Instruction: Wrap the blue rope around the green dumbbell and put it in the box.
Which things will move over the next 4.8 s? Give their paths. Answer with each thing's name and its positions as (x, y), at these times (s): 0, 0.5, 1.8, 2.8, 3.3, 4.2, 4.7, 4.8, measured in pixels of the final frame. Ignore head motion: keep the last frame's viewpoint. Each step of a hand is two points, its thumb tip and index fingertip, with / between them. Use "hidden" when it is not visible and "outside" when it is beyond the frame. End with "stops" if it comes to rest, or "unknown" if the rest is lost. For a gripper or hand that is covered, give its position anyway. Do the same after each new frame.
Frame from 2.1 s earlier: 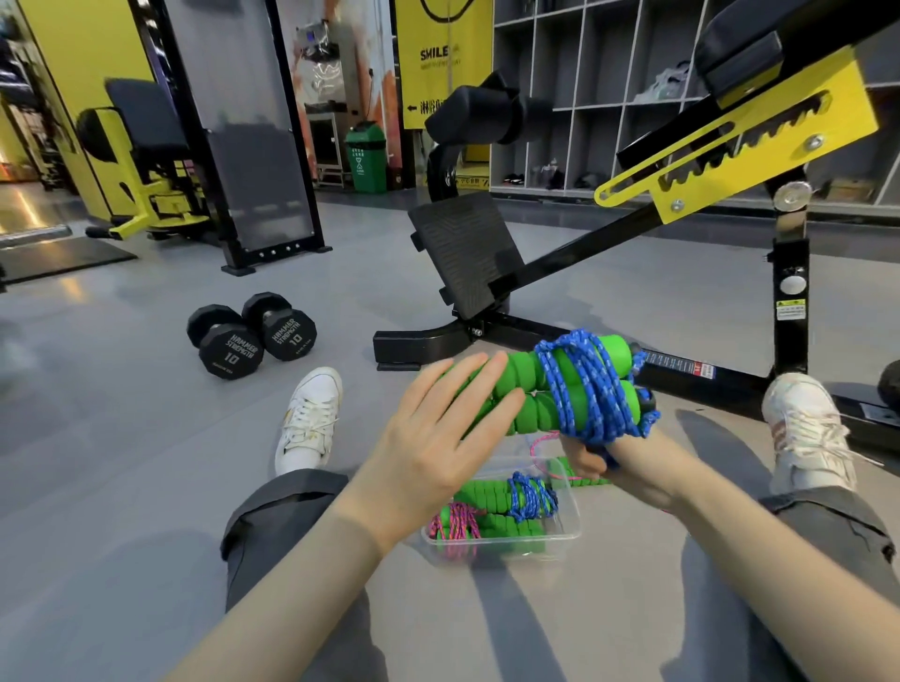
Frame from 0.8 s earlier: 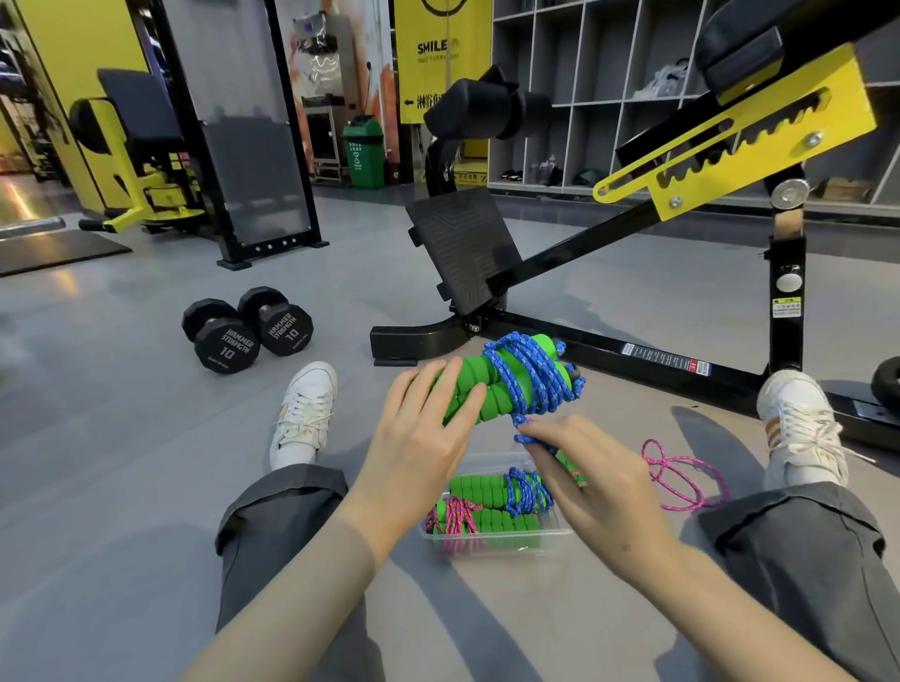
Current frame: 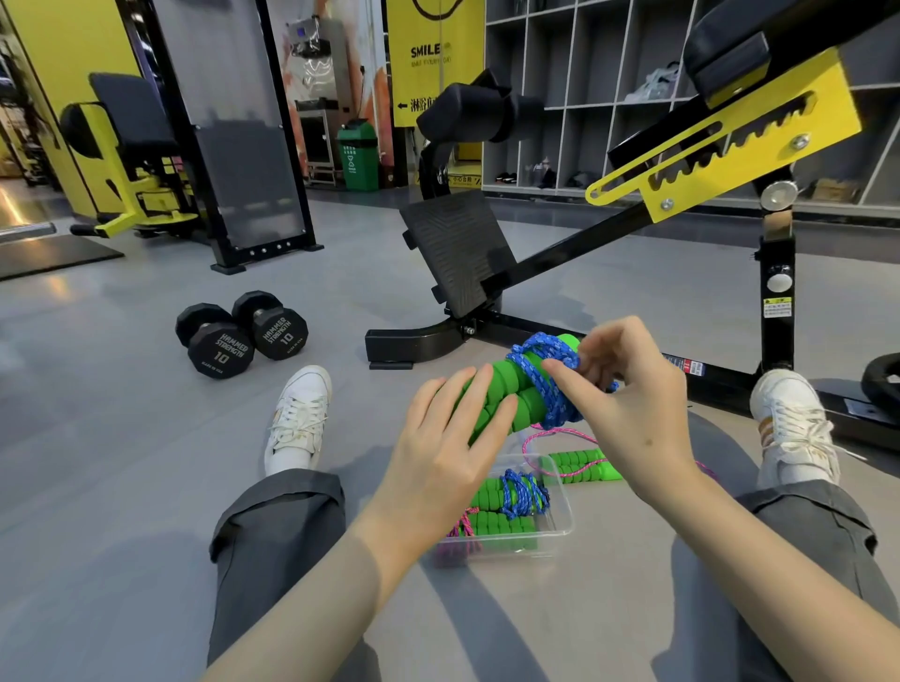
green-handled jump rope with blue cord: (523, 385) (525, 380) (518, 384) (504, 399) (492, 418) (501, 485) (497, 497) (498, 503)
left hand: (474, 413)/(494, 396) (473, 409)/(493, 389) (472, 413)/(489, 395) (464, 430)/(480, 400) (456, 447)/(472, 419) (459, 520)/(485, 484) (477, 543)/(494, 502) (487, 541)/(502, 506)
right hand: (547, 362)/(577, 359) (556, 353)/(567, 341) (546, 366)/(548, 371) (556, 370)/(561, 376) (550, 422)/(536, 388) (542, 523)/(532, 467) (531, 502)/(523, 467) (533, 507)/(523, 476)

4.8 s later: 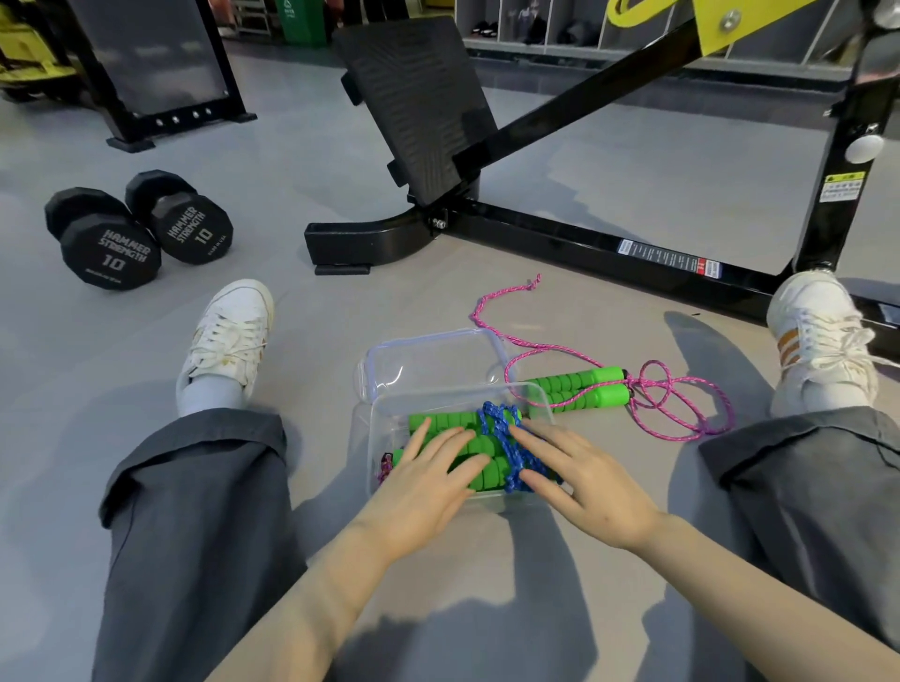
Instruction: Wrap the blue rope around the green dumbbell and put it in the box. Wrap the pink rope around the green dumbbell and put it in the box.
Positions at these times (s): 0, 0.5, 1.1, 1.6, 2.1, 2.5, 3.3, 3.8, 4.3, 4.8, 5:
green-handled jump rope with blue cord: (475, 457) (473, 457) (469, 461) (479, 544) (479, 548) (482, 535) (480, 529) (481, 524) (441, 502) stops
clear plastic box: (461, 447) (461, 447) (461, 446) (473, 523) (474, 521) (471, 513) (468, 512) (466, 514) (424, 493) stops
left hand: (461, 499)/(480, 460) (471, 479)/(480, 441) (455, 516)/(454, 508) (421, 659)/(478, 564) (477, 611)/(459, 554) (477, 588)/(449, 561) (466, 508)/(450, 473) (507, 543)/(486, 517) (510, 430)/(485, 423) (545, 445)/(521, 420) (543, 444)/(521, 417)
right hand: (523, 468)/(509, 423) (512, 469)/(502, 437) (515, 504)/(523, 455) (513, 592)/(515, 518) (523, 591)/(538, 511) (536, 551)/(549, 536) (509, 516)/(494, 460) (533, 504)/(550, 449) (551, 430)/(550, 396) (587, 413)/(568, 362) (572, 414)/(558, 366)

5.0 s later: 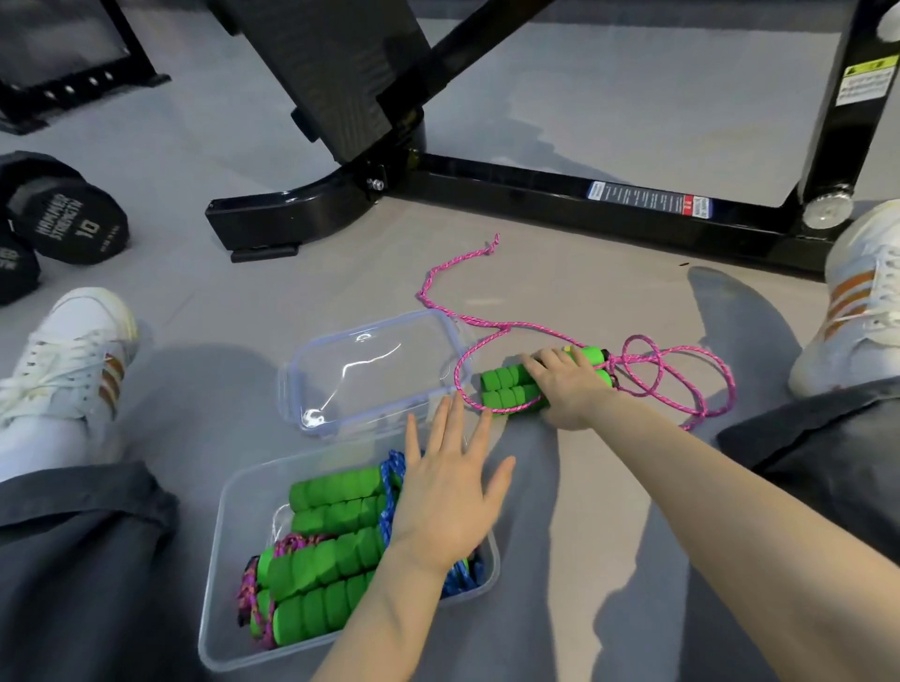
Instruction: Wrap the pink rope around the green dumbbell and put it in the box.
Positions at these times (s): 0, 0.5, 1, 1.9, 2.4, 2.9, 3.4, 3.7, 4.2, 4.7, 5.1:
green-handled jump rope with pink cord: (544, 382) (564, 535) (584, 537) (560, 502) (405, 584) (409, 592) (376, 540) (322, 530) outside hidden hidden
left hand: (500, 461)/(476, 424) (511, 495)/(491, 467) (557, 576)/(567, 538) (514, 571)/(546, 463) (397, 674)/(403, 553) (368, 658)/(409, 585) (299, 591)/(385, 539) (143, 661)/(298, 549) outside unknown
right hand: (541, 408)/(521, 349) (546, 567)/(548, 494) (640, 458)/(648, 470) (587, 584)/(569, 450) (449, 635)/(413, 513) (426, 660)/(416, 538) (430, 596)/(384, 464) (400, 620)/(424, 419) (584, 328)/(570, 344) unknown

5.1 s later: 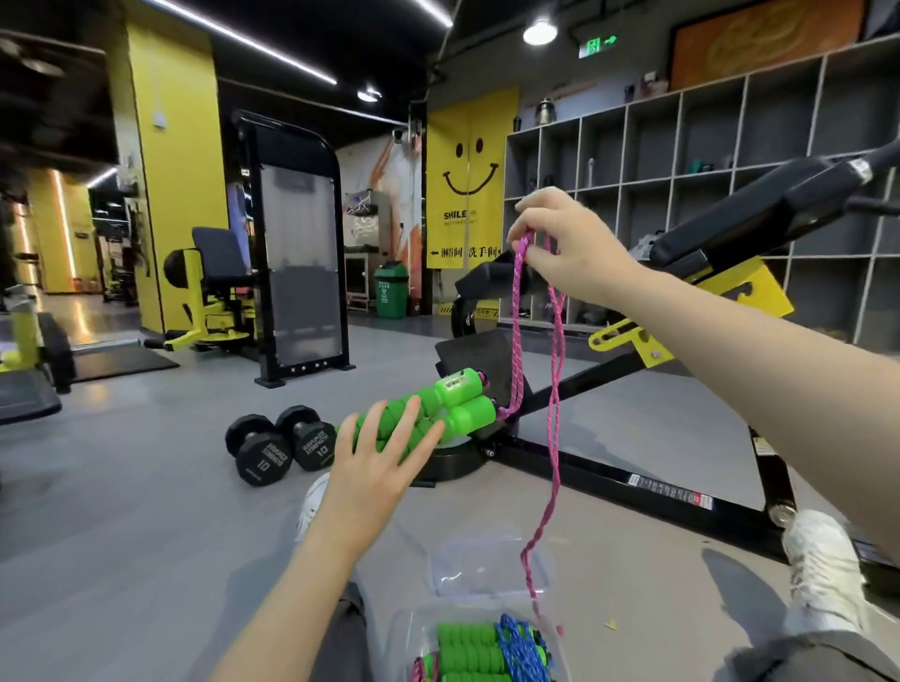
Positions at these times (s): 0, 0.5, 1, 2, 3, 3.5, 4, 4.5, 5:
green-handled jump rope with pink cord: (429, 413) (443, 447) (507, 483) (493, 519) (516, 481) (472, 493) (532, 524) (533, 486) (478, 476)
left hand: (386, 428)/(423, 411) (403, 462)/(445, 444) (459, 494)/(507, 474) (441, 540)/(490, 514) (468, 498)/(511, 475) (421, 517)/(461, 490) (476, 522)/(529, 517) (483, 489)/(531, 478) (439, 493)/(472, 469)
right hand: (524, 240)/(509, 239) (634, 407)/(618, 405) (573, 482)/(527, 495) (539, 491)/(554, 511) (555, 518)/(550, 548) (590, 500)/(584, 526) (587, 424)/(581, 445) (571, 507)/(581, 525) (550, 548)/(544, 563)

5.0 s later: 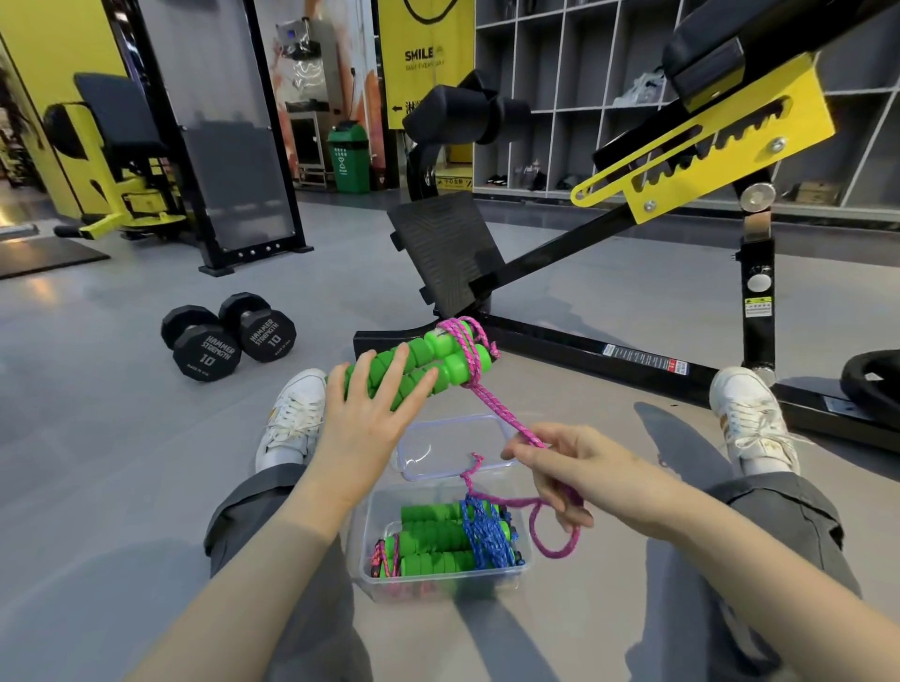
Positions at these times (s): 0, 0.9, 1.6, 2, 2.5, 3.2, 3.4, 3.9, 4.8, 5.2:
green-handled jump rope with pink cord: (419, 366) (511, 417) (470, 348) (447, 349) (430, 376) (506, 415) (519, 384) (457, 365) (400, 372) (438, 397)
left hand: (369, 389)/(416, 356) (465, 421)/(514, 412) (407, 373)/(462, 338) (388, 373)/(440, 340) (379, 397)/(430, 369) (454, 417)/(500, 411) (456, 387)/(510, 375) (400, 379)/(452, 357) (353, 416)/(396, 365) (394, 465)/(443, 394)
right hand: (509, 449)/(502, 464) (535, 305)/(546, 329) (522, 396)/(504, 430) (540, 423)/(534, 431) (561, 315)/(578, 359) (588, 273)/(593, 300) (576, 384)/(578, 383) (529, 437)/(530, 470) (519, 475)/(548, 495) (525, 412)/(502, 419)

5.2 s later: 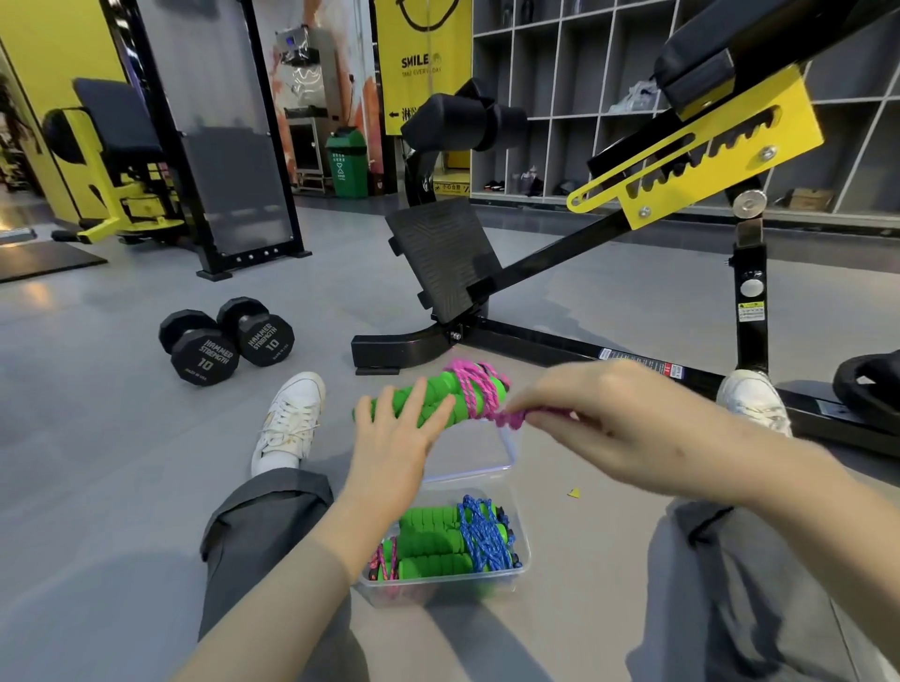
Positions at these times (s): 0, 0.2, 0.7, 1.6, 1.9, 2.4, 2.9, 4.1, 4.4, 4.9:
green-handled jump rope with pink cord: (436, 399) (488, 425) (564, 421) (479, 375) (485, 388) (501, 395) (495, 397) (517, 406) (508, 402) (500, 412)
left hand: (392, 468)/(441, 397) (430, 453)/(490, 417) (518, 426)/(553, 416) (435, 392)/(463, 380) (442, 400)/(476, 391) (466, 407)/(498, 402) (466, 407)/(496, 404) (476, 420)/(510, 408) (473, 418)/(502, 408) (460, 428)/(491, 415)
right hand: (520, 413)/(498, 421) (528, 329)/(508, 337) (567, 374)/(559, 367) (528, 440)/(524, 432) (544, 400)/(536, 398) (549, 374)/(571, 371) (539, 377)/(558, 385) (556, 377)/(568, 383) (563, 386)/(557, 379) (572, 391)/(573, 382)

